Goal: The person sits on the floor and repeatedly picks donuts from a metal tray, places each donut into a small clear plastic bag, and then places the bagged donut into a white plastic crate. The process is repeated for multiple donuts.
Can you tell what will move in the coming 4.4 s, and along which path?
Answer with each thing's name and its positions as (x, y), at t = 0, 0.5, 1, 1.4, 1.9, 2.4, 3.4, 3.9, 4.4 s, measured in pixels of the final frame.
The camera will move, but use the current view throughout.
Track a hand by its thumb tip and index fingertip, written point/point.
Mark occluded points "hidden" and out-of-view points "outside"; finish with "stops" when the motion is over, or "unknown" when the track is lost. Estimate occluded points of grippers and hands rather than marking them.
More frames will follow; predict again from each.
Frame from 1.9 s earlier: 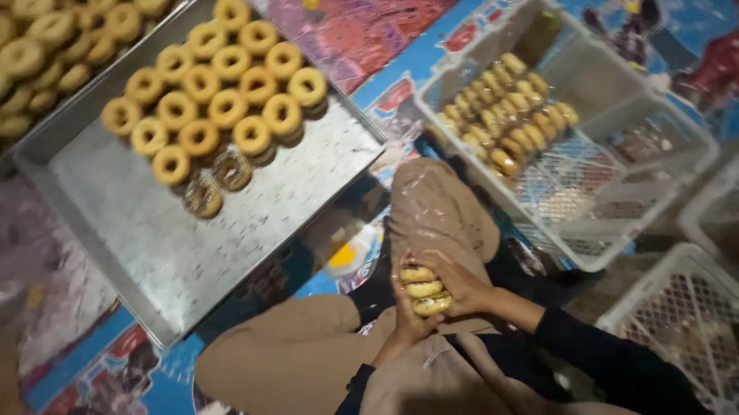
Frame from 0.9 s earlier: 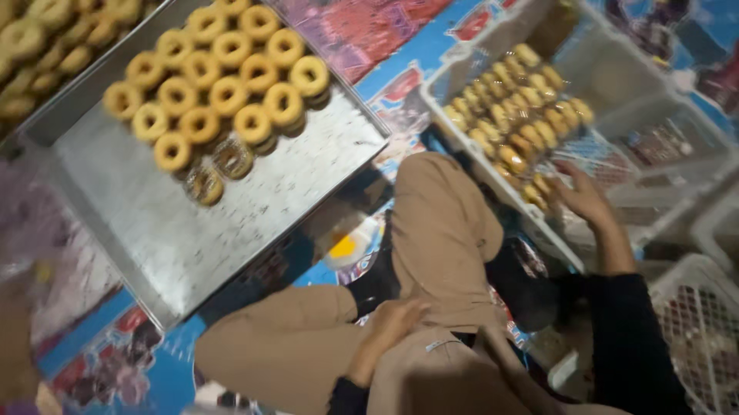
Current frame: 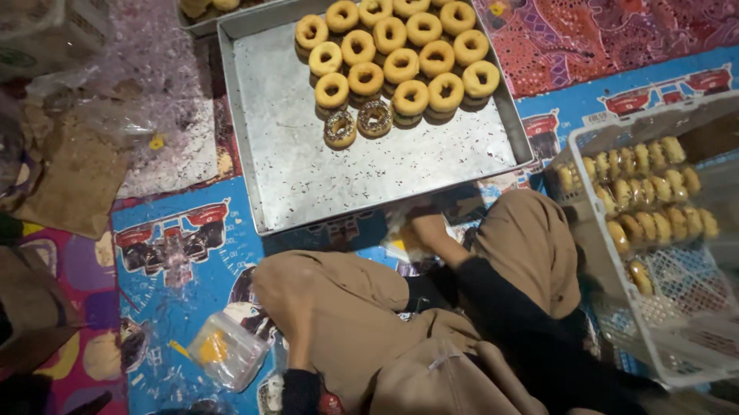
sprinkled donut: (410, 98) (410, 98) (414, 92) (404, 218) (387, 224) (414, 245) (332, 280) hidden hidden
clear bag with yellow logo: (404, 236) (445, 211) (309, 202) (361, 210) (387, 233) (416, 260) (333, 281) hidden hidden
clear bag with yellow logo: hidden hidden hidden hidden hidden hidden hidden (409, 229) (452, 286)
left hand: (303, 273)/(287, 259) (409, 230)/(398, 207) (281, 197)/(295, 187) (337, 207)/(345, 188) (361, 224)/(350, 204) (410, 292)/(404, 287) (318, 273)/(312, 289) (385, 235)/(370, 223) (427, 255)/(436, 255)
right hand: (414, 227)/(416, 223) (426, 247)/(415, 225) (421, 110)/(415, 96) (413, 240)/(423, 210) (397, 247)/(389, 233) (430, 287)/(418, 270) (379, 239)/(382, 243) (407, 238)/(404, 226) (438, 256)/(424, 230)

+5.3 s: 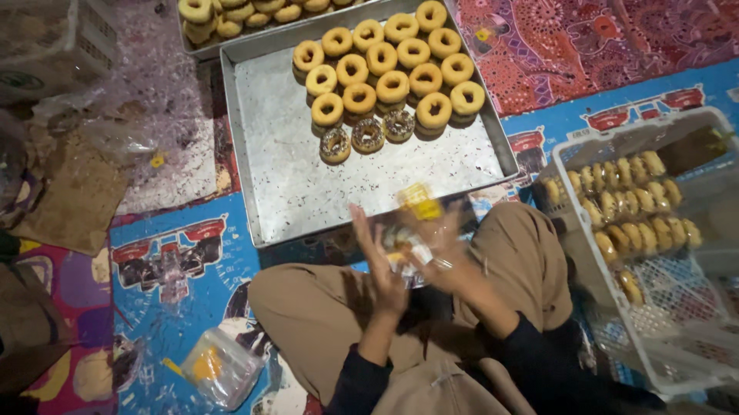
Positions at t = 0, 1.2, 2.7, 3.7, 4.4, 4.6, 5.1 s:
sprinkled donut: (434, 110) (346, 230) (348, 304) hidden hidden hidden hidden
sprinkled donut: (466, 98) (466, 98) (466, 98) (466, 98) (466, 98) (462, 102) (357, 216)
clear bag with yellow logo: (423, 216) (326, 232) (345, 298) hidden hidden hidden hidden
clear bag with yellow logo: hidden hidden hidden (401, 251) (304, 199) (304, 195) (345, 216)
left hand: (394, 245)/(368, 219) (333, 230)/(305, 209) (309, 263)/(311, 264) (359, 248)/(344, 245) (282, 184)/(289, 182) (274, 186)/(287, 182) (318, 213)/(317, 181)
right hand: (398, 256)/(396, 233) (369, 258)/(373, 236) (368, 288)/(360, 264) (412, 250)/(405, 242) (440, 138)/(428, 121) (459, 105)/(453, 91) (365, 245)/(371, 200)

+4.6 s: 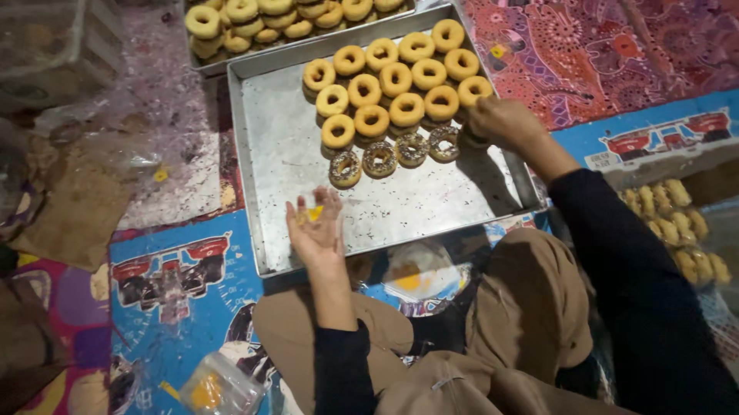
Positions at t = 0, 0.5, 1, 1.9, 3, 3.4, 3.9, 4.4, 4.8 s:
sprinkled donut: (476, 124) (371, 246) (417, 343) (349, 331) hidden hidden hidden hidden hidden
stack of bagged donuts: hidden hidden hidden hidden (476, 329) (622, 381) (711, 332) (721, 339) (681, 306)
clear bag with yellow logo: (315, 218) (360, 245) (417, 340) (350, 328) hidden hidden hidden hidden hidden
left hand: (285, 208)/(298, 204) (332, 242)/(330, 207) (377, 288)/(386, 279) (325, 284)/(327, 285) (477, 366)/(451, 296) outside/(547, 315) (477, 314)/(468, 279) (423, 305)/(430, 285) (415, 309)/(424, 294)
right hand: (475, 129)/(468, 114) (380, 277)/(387, 230) (415, 312)/(406, 301) (383, 305)/(373, 282) (461, 351)/(474, 298) (582, 385)/(608, 343) (662, 319)/(724, 320) (714, 351)/(667, 338) (732, 349)/(691, 340)

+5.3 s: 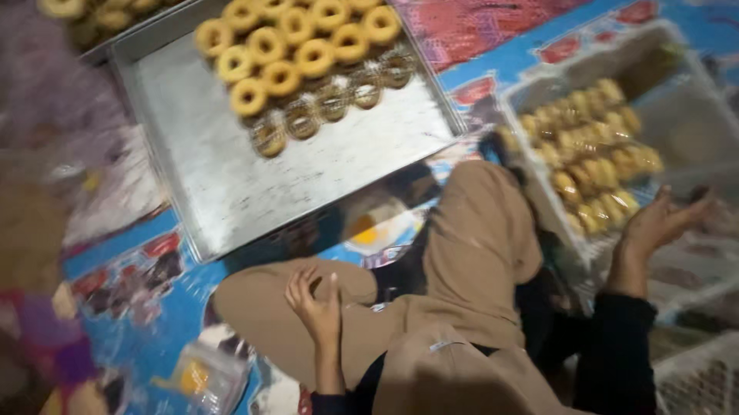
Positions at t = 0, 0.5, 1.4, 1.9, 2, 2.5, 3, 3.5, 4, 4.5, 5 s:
sprinkled donut: (268, 135) (268, 135) (285, 123) (337, 202) (338, 200) (330, 215) (354, 230) (355, 245) (340, 293) (296, 293) (335, 284)
clear bag with yellow logo: hidden (372, 223) (222, 229) (295, 193) (311, 199) (298, 230) (341, 246) (342, 265) (327, 309) (292, 295) (330, 287)
clear bag with yellow logo: hidden hidden hidden hidden (322, 171) (300, 176) hidden hidden hidden (303, 257) (323, 251)
left hand: (331, 278)/(315, 268) (344, 271)/(329, 261) (188, 233)/(196, 221) (272, 200)/(279, 188) (282, 204)/(288, 188) (273, 222)/(258, 193) (330, 260)/(307, 243) (369, 300)/(354, 298) (309, 318)/(311, 314) (275, 302)/(273, 307) (314, 285)/(310, 288)
right hand: (636, 185)/(643, 181) (365, 208)/(373, 194) (264, 141)/(287, 118) (338, 232)/(335, 197) (336, 235)/(327, 197) (331, 253)/(308, 209) (357, 269)/(348, 258) (380, 285)/(366, 275) (414, 250)/(398, 228) (311, 281)/(314, 287) (318, 243)/(331, 249)

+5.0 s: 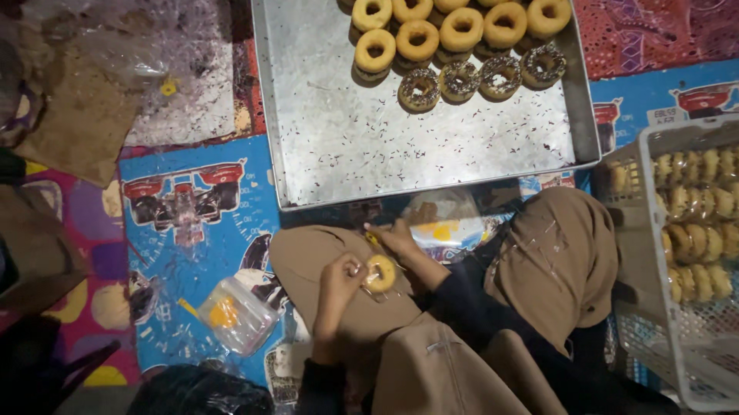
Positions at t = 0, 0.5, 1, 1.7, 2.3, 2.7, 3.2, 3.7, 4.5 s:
sprinkled donut: (379, 273) hidden hidden hidden hidden hidden hidden (388, 218) (388, 218)
sprinkled donut: (419, 90) (419, 90) (419, 90) (418, 96) (393, 207) (367, 273) (424, 296) (496, 324) (472, 347)
clear bag with yellow logo: (373, 236) (450, 252) (448, 245) (309, 176) (358, 186) (334, 248) (426, 289) (479, 303) (461, 325)
left hand: (363, 269)/(358, 271) (383, 214)/(367, 211) (433, 225)/(447, 233) (279, 165)/(288, 160) (332, 187)/(327, 155) (324, 276)/(303, 188) (378, 250)/(390, 231) (458, 348)/(462, 338) (436, 361)/(434, 357)
right hand: (371, 227)/(381, 237) (456, 227)/(468, 211) (439, 271)/(438, 258) (404, 124)/(432, 97) (407, 233)/(418, 197) (365, 274)/(373, 238) (426, 299)/(416, 285) (475, 345)/(473, 326) (467, 365)/(457, 346)

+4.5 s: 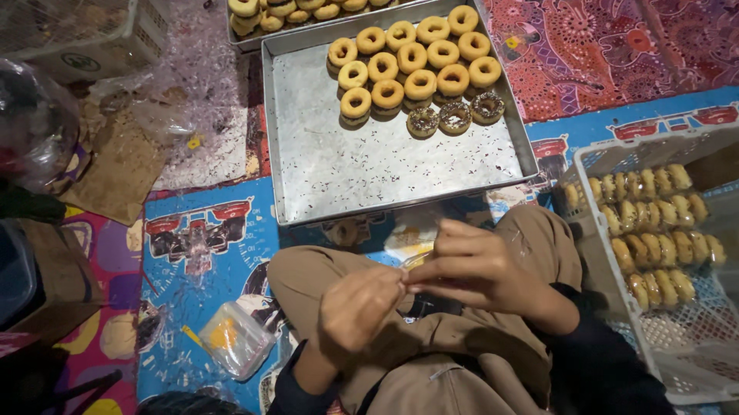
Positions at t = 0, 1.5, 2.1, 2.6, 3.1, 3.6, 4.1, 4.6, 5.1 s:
sprinkled donut: (423, 122) (423, 122) (423, 122) (423, 122) (423, 122) (423, 122) (423, 122) (413, 126) (389, 211)
clear bag with yellow logo: hidden (414, 243) (452, 248) (442, 265) (450, 278) (422, 258) (442, 180) (317, 196) (375, 203)
left hand: (399, 291)/(395, 280) (352, 219)/(344, 217) (418, 242)/(426, 231) (430, 245)/(444, 245) (412, 242)/(416, 239) (413, 232)/(418, 239) (404, 218)/(385, 191) (295, 188)/(306, 182) (353, 196)/(341, 166)
right hand: (423, 290)/(414, 275) (419, 251)/(423, 244) (455, 239)/(468, 227) (450, 271)/(441, 264) (448, 264)/(441, 244) (420, 273)/(422, 252) (411, 229)/(408, 188) (407, 136)/(430, 121) (394, 224)/(393, 195)

